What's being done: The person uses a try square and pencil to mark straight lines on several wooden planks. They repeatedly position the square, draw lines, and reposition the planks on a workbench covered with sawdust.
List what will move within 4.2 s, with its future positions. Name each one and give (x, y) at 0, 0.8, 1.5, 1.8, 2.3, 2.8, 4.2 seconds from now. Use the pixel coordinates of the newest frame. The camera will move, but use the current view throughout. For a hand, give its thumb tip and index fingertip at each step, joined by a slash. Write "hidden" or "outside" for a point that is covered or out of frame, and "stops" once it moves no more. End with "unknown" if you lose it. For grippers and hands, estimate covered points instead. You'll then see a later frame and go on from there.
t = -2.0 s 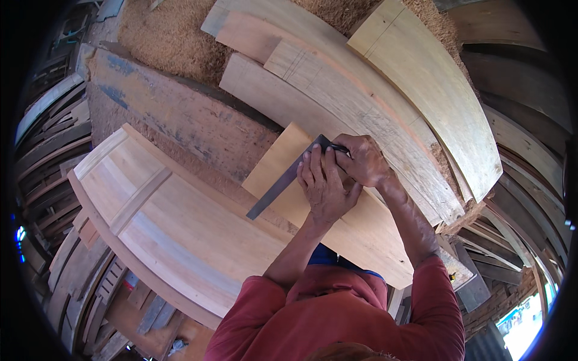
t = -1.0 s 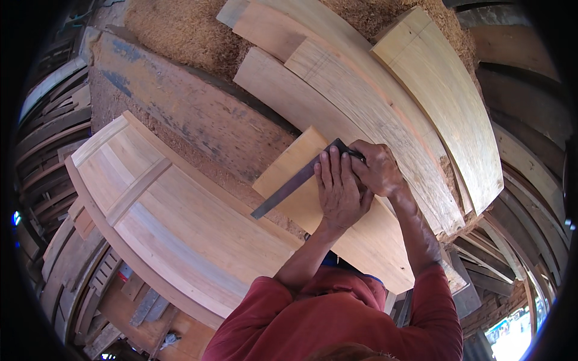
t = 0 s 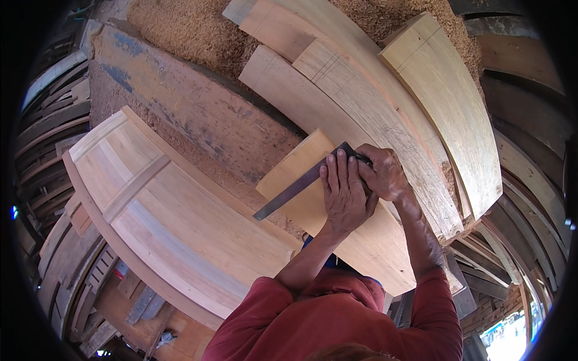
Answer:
black pencil: (363, 158) (363, 158) (364, 161) (368, 160) (368, 161) (368, 160) (285, 189)
right hand: (359, 164)/(359, 159) (359, 163)/(359, 160) (360, 166)/(359, 162) (366, 165)/(359, 159) (364, 165)/(358, 160) (365, 166)/(359, 160) (281, 196)/(282, 187)

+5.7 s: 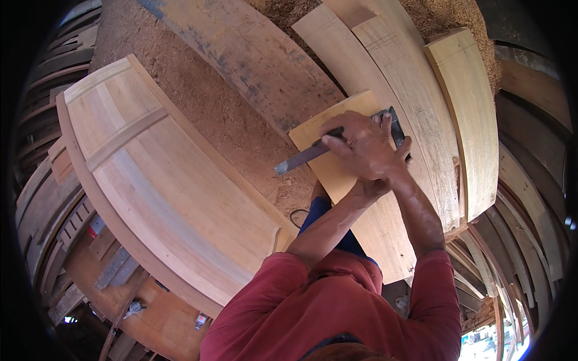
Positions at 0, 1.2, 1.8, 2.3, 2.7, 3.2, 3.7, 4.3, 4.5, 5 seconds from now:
metal try square with black handle: (327, 146) (340, 141) (340, 142) (340, 141) (339, 142) (338, 141) (338, 142) (404, 131) (362, 156) (345, 136)
black pencil: (331, 134) (394, 127) (394, 128) (396, 128) (400, 117) (399, 108) (401, 112) (395, 178) (368, 171) (389, 126)
left hand: (408, 160)/(407, 139) (400, 163)/(397, 145) (402, 163)/(398, 145) (402, 163)/(399, 144) (403, 163)/(402, 138) (403, 163)/(403, 136) (404, 164)/(402, 143) (393, 189)/(389, 157) (322, 172)/(327, 169) (312, 163)/(318, 156)
right hand: (329, 138)/(329, 130) (391, 135)/(388, 133) (392, 137)/(390, 135) (397, 128)/(396, 126) (398, 118)/(394, 116) (393, 112)/(393, 108) (403, 115)/(402, 113) (397, 180)/(395, 161) (364, 174)/(361, 161) (373, 135)/(368, 120)

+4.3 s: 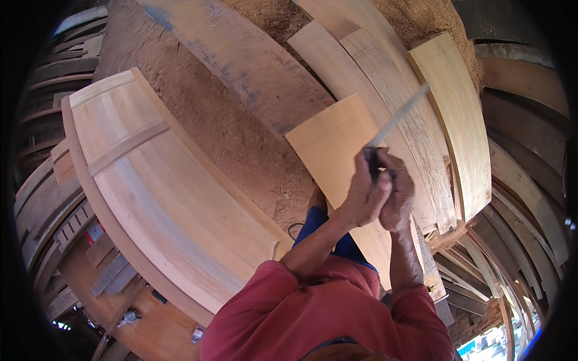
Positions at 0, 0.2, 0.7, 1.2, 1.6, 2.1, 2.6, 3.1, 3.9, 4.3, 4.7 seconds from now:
metal try square with black handle: (389, 125) (353, 155) (337, 139) (337, 136) (338, 136) (336, 136) (337, 136) (338, 136) (327, 146) stops
black pencil: (385, 170) (360, 168) (377, 126) (379, 123) (379, 120) (383, 122) (385, 123) (403, 123) (377, 145) stops
left hand: (383, 179)/(378, 151) (317, 172)/(322, 171) (307, 167)/(313, 160) (305, 164)/(314, 157) (304, 164)/(314, 157) (305, 164)/(314, 158) (305, 164)/(315, 159) (305, 165)/(315, 159) (293, 179)/(300, 168) (298, 178)/(305, 168) (295, 177)/(305, 168)
right hand: (387, 171)/(383, 155) (356, 171)/(352, 158) (363, 135)/(358, 122) (362, 130)/(359, 117) (372, 124)/(369, 110) (374, 125)/(368, 111) (373, 125)/(369, 112) (388, 123)/(390, 114) (364, 147)/(370, 143) stops

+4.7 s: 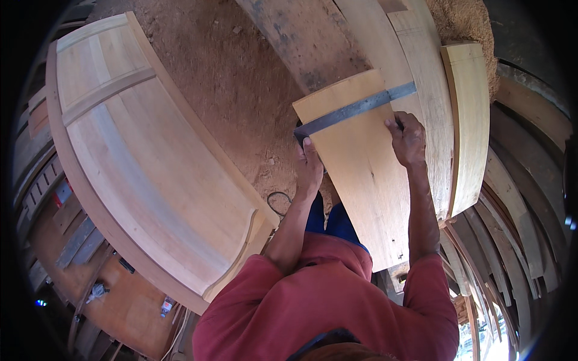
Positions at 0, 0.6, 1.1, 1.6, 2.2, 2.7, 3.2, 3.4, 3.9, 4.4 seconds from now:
metal try square with black handle: (347, 112) (347, 111) (347, 112) (379, 138) (415, 187) (433, 185) (419, 107) (354, 139) (325, 132) (327, 136)
short yellowish wooden plank: (365, 164) (365, 164) (365, 164) (365, 164) (352, 167) (370, 161) (376, 165) (379, 163) (383, 173) (384, 175)
left hand: (308, 139)/(318, 131) (308, 140)/(317, 132) (307, 140)/(318, 132) (352, 193)/(345, 180) (340, 183)/(336, 173) (390, 190)/(363, 162) (393, 198)/(366, 174) (388, 212)/(370, 191) (407, 177)/(414, 138) (405, 174)/(412, 141)
right hand: (386, 122)/(392, 118) (386, 122)/(391, 117) (385, 124)/(391, 117) (352, 172)/(358, 166) (384, 201)/(390, 204) (415, 195)/(417, 198) (472, 142)/(466, 138) (413, 133)/(409, 126) (392, 122)/(390, 124) (392, 127)/(393, 130)

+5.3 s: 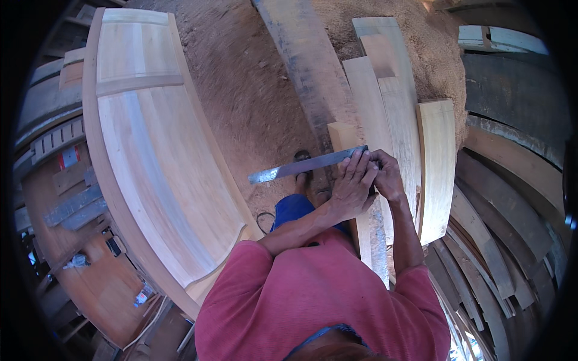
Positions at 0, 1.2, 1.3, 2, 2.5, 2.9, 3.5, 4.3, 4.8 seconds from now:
metal try square with black handle: (321, 162) (314, 170) (314, 167) (319, 164) (318, 163) (320, 163) (315, 163) (337, 151) (446, 209)
black pencil: hidden (378, 148) (379, 145) (383, 143) (378, 143) (388, 141) (382, 144) (383, 160) hidden
short yellowish wooden plank: (358, 199) (357, 202) (357, 199) (355, 194) (355, 195) (357, 197) (359, 204) (367, 204) (376, 212)
left hand: (373, 193)/(374, 166) (368, 199)/(368, 185) (368, 199)/(369, 184) (376, 196)/(377, 179) (376, 195)/(376, 180) (373, 196)/(375, 181) (368, 195)/(367, 181) (365, 218)/(369, 190) (370, 222)/(381, 200)
right hand: (366, 161)/(364, 160) (380, 148)/(378, 145) (380, 146)/(379, 143) (384, 142)/(380, 139) (376, 141)/(374, 141) (383, 140)/(383, 139) (380, 145)/(379, 142) (377, 162)/(370, 167) (422, 204)/(422, 208)

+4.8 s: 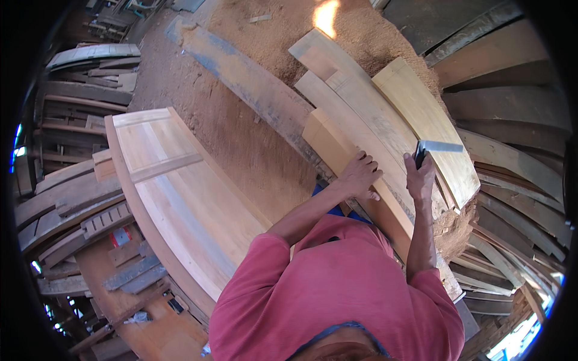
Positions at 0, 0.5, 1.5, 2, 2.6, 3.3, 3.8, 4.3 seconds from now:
metal try square with black handle: (435, 146) (425, 191) (421, 185) (407, 202) (401, 230) (440, 286) (440, 281) (440, 286)
short yellowish wooden plank: (371, 186) (376, 198) (383, 198) (377, 205) (379, 215) (394, 226) (408, 244) (408, 248)
left hand: (375, 199)/(376, 174) (390, 182)/(390, 158) (370, 178)/(379, 157) (319, 146)/(313, 123) (312, 130)/(301, 128) (314, 143)/(301, 128) (362, 187)/(359, 159) (377, 193)/(374, 173)
right hand: (407, 155)/(413, 159) (409, 189)/(414, 197) (398, 192)/(404, 195) (381, 205)/(388, 210) (374, 222)/(376, 218) (422, 270)/(424, 266) (419, 256)/(419, 254) (398, 237)/(410, 242)

